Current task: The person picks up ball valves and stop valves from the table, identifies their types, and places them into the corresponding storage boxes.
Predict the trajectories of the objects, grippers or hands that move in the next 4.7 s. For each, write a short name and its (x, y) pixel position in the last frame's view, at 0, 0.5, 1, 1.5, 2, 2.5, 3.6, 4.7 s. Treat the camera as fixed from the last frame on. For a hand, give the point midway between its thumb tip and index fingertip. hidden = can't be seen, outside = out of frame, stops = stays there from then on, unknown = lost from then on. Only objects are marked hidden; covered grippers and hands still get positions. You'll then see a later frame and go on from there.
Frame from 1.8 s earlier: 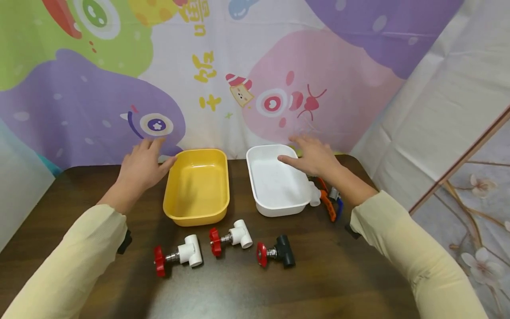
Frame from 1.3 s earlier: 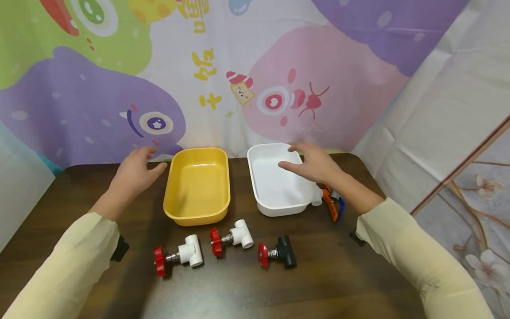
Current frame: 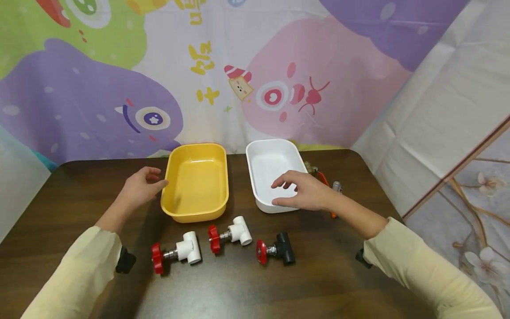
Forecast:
black stop valve with red handwheel: (277, 250) (277, 250) (277, 250) (275, 250) (275, 250) (275, 250) (270, 233) (253, 212)
right hand: (270, 194) (268, 213) (266, 227) (268, 244) (269, 251) (269, 249) (262, 232) (247, 211)

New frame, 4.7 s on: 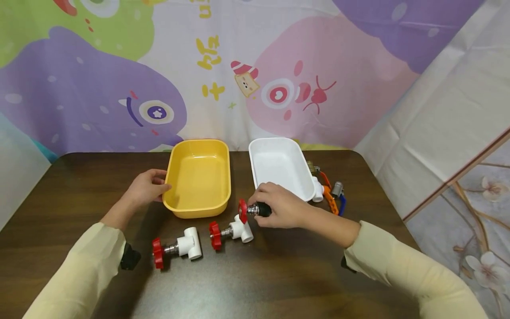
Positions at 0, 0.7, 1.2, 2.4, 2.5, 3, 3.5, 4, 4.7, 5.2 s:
black stop valve with red handwheel: (257, 210) (244, 201) (237, 196) (219, 188) (218, 188) (210, 187) (205, 190) (201, 190) stops
right hand: (250, 209) (238, 201) (232, 195) (215, 189) (214, 189) (207, 188) (202, 192) (199, 192) stops

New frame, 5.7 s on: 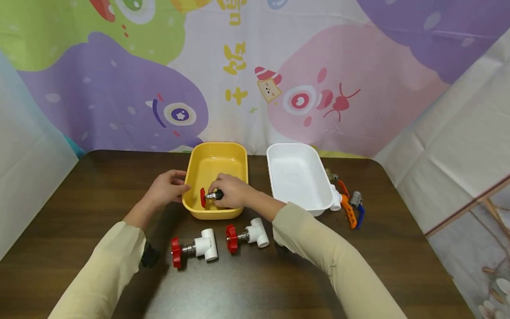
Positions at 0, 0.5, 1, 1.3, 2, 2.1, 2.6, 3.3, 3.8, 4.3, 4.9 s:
right hand: (213, 197) (212, 199) (213, 201) (212, 201) (217, 196) (220, 195) (235, 199) (247, 212) (252, 217) (250, 223) (246, 229)

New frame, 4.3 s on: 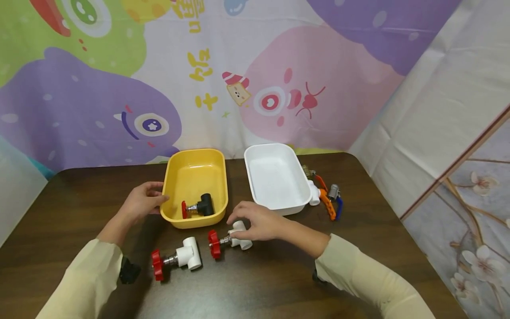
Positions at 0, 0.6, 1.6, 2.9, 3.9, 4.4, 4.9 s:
white stop valve with red handwheel: (230, 238) (230, 238) (230, 240) (223, 216) (212, 196) (209, 189) (206, 186)
right hand: (230, 227) (227, 233) (228, 239) (221, 217) (212, 197) (208, 192) (205, 189)

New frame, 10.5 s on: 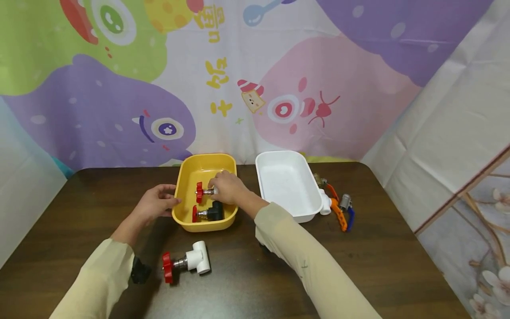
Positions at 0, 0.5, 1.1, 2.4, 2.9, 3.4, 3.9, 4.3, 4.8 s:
left hand: (181, 193) (182, 192) (179, 192) (183, 217) (187, 232) (191, 242) (195, 255) stops
right hand: (209, 192) (214, 180) (228, 176) (233, 186) stops

